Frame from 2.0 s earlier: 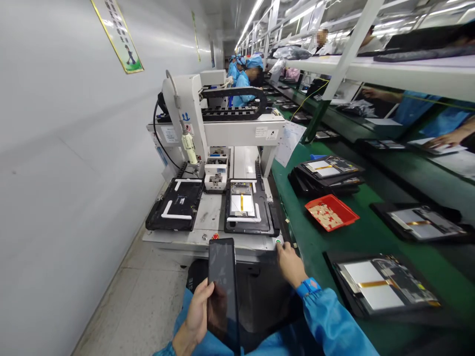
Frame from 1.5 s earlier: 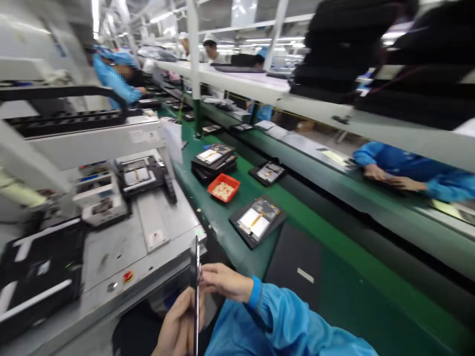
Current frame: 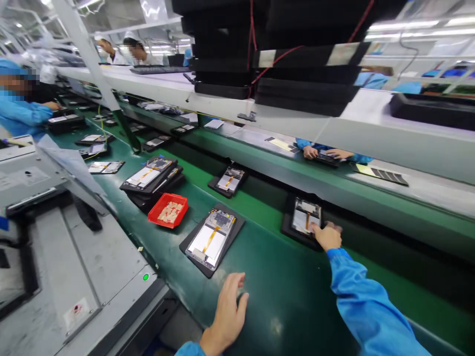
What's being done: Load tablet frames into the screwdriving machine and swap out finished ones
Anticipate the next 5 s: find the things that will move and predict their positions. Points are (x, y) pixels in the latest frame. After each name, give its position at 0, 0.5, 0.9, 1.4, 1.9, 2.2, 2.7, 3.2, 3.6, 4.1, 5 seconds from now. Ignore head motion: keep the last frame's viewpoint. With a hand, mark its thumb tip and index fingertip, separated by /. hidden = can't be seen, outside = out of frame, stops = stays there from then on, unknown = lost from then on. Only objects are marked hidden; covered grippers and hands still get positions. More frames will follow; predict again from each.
tablet frame with orange ribbon cable: (307, 218) (327, 230) stops
tablet frame with orange ribbon cable: (230, 179) (233, 178) (241, 182) (265, 286) (264, 294) stops
black foam pad: (303, 222) (324, 233) stops
small black component with wire: hidden hidden hidden hidden hidden hidden (256, 288) (255, 302) (257, 311) (270, 333) (264, 333)
left hand: (244, 295)/(246, 277) (242, 295)/(248, 285) (236, 289)/(239, 284) (228, 313)/(230, 305) (223, 256)/(230, 242) (218, 228)/(220, 225) (249, 297)/(256, 298) (249, 301)/(253, 302) (251, 311)/(256, 307) (265, 332)/(268, 335) (237, 335)/(245, 334)
right hand: (311, 218)/(317, 217) (235, 183)/(236, 186) (247, 193)/(251, 195) (283, 317)/(280, 314) (281, 325)/(284, 323) (290, 318)/(292, 317) (259, 290)/(259, 291) (260, 308)/(257, 306) (264, 313)/(261, 312) (262, 332)/(262, 333) (280, 350)/(269, 345)

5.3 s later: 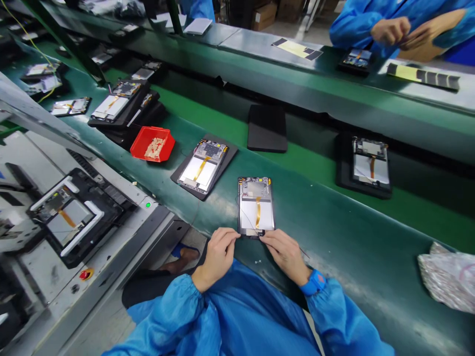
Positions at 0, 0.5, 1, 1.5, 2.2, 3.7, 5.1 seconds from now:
tablet frame with orange ribbon cable: (256, 206) (256, 206) (256, 206) (256, 206) (256, 206) (256, 206) (99, 282)
left hand: (232, 238)/(241, 237) (246, 250)/(255, 239) (234, 250)/(247, 239) (248, 251)/(256, 238) (247, 251)/(255, 239) (247, 251)/(256, 238) (78, 315)/(107, 296)
right hand: (268, 242)/(258, 241) (268, 244)/(259, 240) (271, 248)/(260, 238) (271, 242)/(261, 233) (260, 238)/(260, 240) (276, 250)/(262, 236) unknown

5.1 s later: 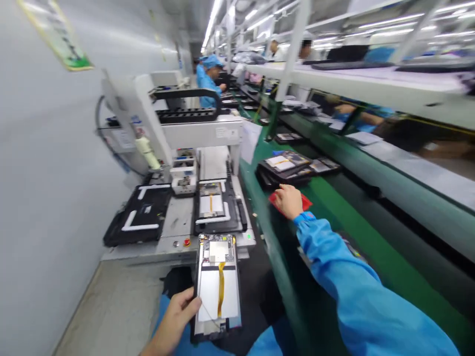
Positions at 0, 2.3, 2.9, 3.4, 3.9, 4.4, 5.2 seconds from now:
tablet frame with orange ribbon cable: (211, 200) hidden hidden outside outside outside outside
tablet frame with orange ribbon cable: (218, 284) (291, 176) stops
tablet frame with orange ribbon cable: (326, 260) (326, 260) (326, 260) (326, 260) (326, 260) (342, 276) (343, 309)
black foam pad: (322, 262) (322, 262) (322, 262) (322, 262) (322, 262) (342, 281) (339, 309)
left hand: (203, 298)/(210, 299) (196, 203)/(190, 199) (245, 253)/(250, 246) (249, 262)/(255, 252) (267, 272)/(269, 262) (304, 261)/(308, 260) (307, 267)/(309, 272)

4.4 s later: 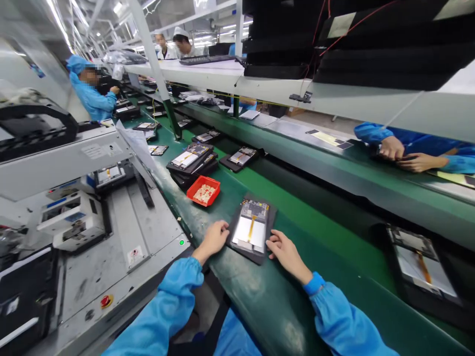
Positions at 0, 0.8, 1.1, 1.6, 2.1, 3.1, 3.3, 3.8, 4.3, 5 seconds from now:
tablet frame with orange ribbon cable: (252, 225) (256, 250) (254, 249) (256, 246) (256, 246) (254, 253) (249, 252) stops
black foam pad: (252, 229) (251, 253) (251, 253) (251, 253) (246, 252) (250, 260) (249, 255) stops
small black component with wire: hidden hidden hidden hidden hidden hidden (234, 264) (247, 269) (244, 273) (245, 283)
left hand: (226, 232)/(229, 229) (226, 236)/(230, 239) (228, 234)/(231, 239) (227, 228)/(229, 232) (225, 252)/(222, 250) (223, 247)/(220, 257) (232, 247)/(229, 260) (238, 248)/(241, 260) (238, 278)/(242, 272) (225, 290)/(234, 288)
right hand: (271, 242)/(271, 232) (274, 276)/(281, 274) (273, 275)/(282, 278) (279, 269)/(284, 267) (269, 270)/(273, 268) (275, 280)/(275, 265) (267, 278)/(266, 274) (249, 275)/(247, 272) (249, 278)/(249, 278) (255, 296)/(246, 291)

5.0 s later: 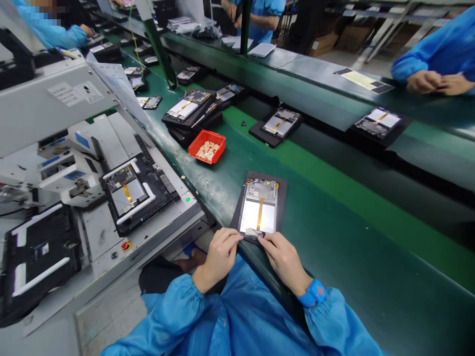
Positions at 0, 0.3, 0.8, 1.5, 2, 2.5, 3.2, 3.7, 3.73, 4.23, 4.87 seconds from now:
left hand: (235, 239)/(244, 238) (245, 248)/(256, 238) (246, 250)/(255, 239) (247, 249)/(256, 239) (247, 249)/(255, 238) (246, 249)/(255, 238) (248, 248)/(255, 238) (249, 247)/(255, 236) (248, 247)/(255, 236) (244, 249)/(255, 238) (230, 220)/(234, 216)
right hand: (265, 245)/(256, 240) (263, 244)/(255, 239) (266, 247)/(256, 240) (261, 239)/(261, 242) (262, 239)/(260, 241) (262, 239)/(261, 242) (248, 205)/(249, 207) (229, 156)/(227, 155) (237, 162)/(235, 161) (259, 231)/(272, 231) (280, 224)/(282, 218)

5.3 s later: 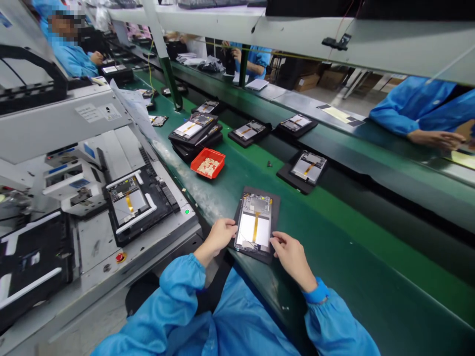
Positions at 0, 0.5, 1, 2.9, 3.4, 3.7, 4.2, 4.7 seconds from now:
tablet frame with orange ribbon cable: (128, 199) (128, 199) (127, 190) hidden (271, 214) (347, 239) (300, 232) (250, 220)
tablet frame with orange ribbon cable: (255, 221) (205, 229) (45, 295) (113, 201) stops
left hand: (238, 229)/(239, 228) (197, 241)/(190, 254) (35, 325)/(60, 319) (137, 238)/(147, 223) (185, 228)/(190, 219) (188, 232)/(192, 223) (240, 219)/(240, 212) (240, 217)/(239, 208)
right hand: (274, 238)/(271, 235) (257, 198)/(256, 193) (102, 198)/(104, 187) unknown

